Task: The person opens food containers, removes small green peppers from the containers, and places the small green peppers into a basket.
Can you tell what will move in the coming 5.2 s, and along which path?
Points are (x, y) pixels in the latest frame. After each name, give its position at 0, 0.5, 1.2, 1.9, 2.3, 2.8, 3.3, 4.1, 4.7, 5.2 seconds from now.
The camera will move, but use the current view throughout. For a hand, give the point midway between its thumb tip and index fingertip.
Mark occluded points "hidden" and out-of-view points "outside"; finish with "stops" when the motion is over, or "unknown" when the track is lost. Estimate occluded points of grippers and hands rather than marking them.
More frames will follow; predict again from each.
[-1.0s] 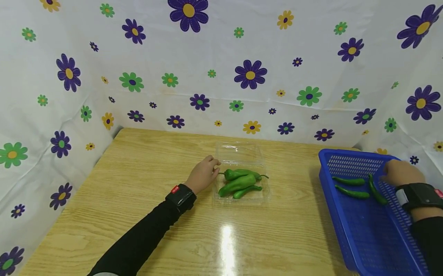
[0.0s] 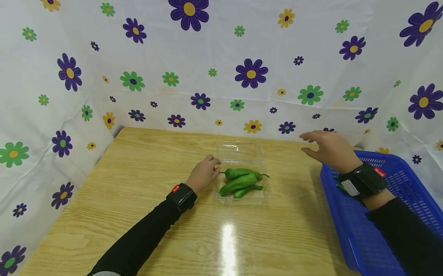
right hand: (289, 144) (247, 160) (231, 179) (230, 184) stops

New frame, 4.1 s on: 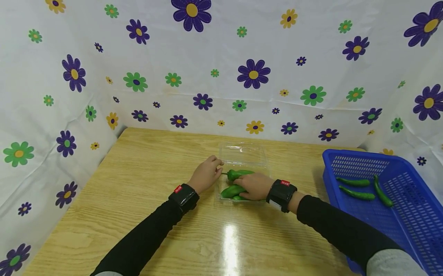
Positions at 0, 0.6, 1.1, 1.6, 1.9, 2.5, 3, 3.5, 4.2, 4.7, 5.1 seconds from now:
thick light green pepper: (237, 189) (237, 190) (238, 191) (240, 191) (241, 191) (242, 190) (244, 183) (245, 175) (251, 168) (283, 161) (317, 158)
right hand: (230, 187) (230, 188) (231, 188) (233, 188) (233, 188) (234, 187) (234, 182) (235, 174) (241, 168) (269, 161) (300, 159)

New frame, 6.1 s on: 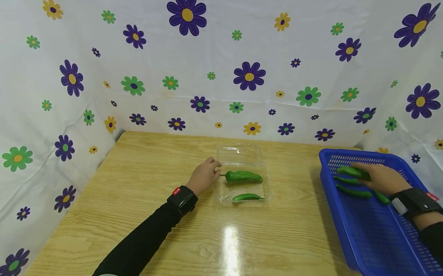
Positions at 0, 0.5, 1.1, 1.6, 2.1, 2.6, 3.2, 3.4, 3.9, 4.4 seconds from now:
thick light green pepper: (356, 172) (354, 191) (353, 196) (354, 200) (354, 202) (354, 202) (354, 204) (355, 204) (360, 205) (360, 205)
right hand: (337, 173) (334, 188) (332, 195) (332, 198) (332, 201) (333, 202) (333, 203) (333, 203) (336, 186) (322, 158)

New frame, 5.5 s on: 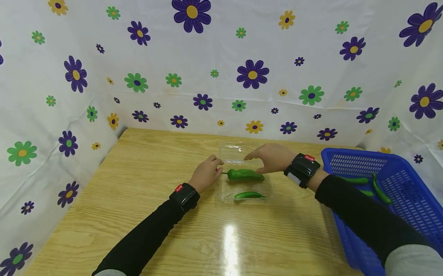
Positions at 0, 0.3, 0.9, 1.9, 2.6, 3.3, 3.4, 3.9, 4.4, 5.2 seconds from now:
slender curved green pepper: (249, 195) (249, 195) (249, 195) (246, 195) (245, 196) (244, 193) (244, 193) (244, 192) (247, 183) (269, 164)
right hand: (242, 165) (235, 173) (234, 191) (233, 195) (232, 196) (233, 193) (233, 192) (233, 190) (236, 182) (256, 164)

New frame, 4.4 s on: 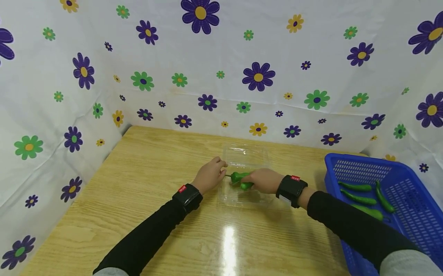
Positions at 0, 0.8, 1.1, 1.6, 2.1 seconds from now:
slender curved green pepper: (249, 185) (273, 167) (295, 164) (347, 161) (382, 171)
right hand: (238, 184) (259, 167) (280, 163) (325, 160) (359, 169)

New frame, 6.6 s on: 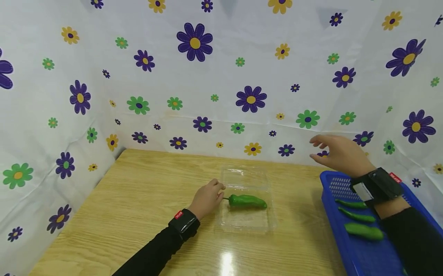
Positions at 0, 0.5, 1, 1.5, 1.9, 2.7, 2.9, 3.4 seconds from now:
right hand: (299, 150) (262, 151) (241, 160) (230, 177) (230, 186) (232, 193) stops

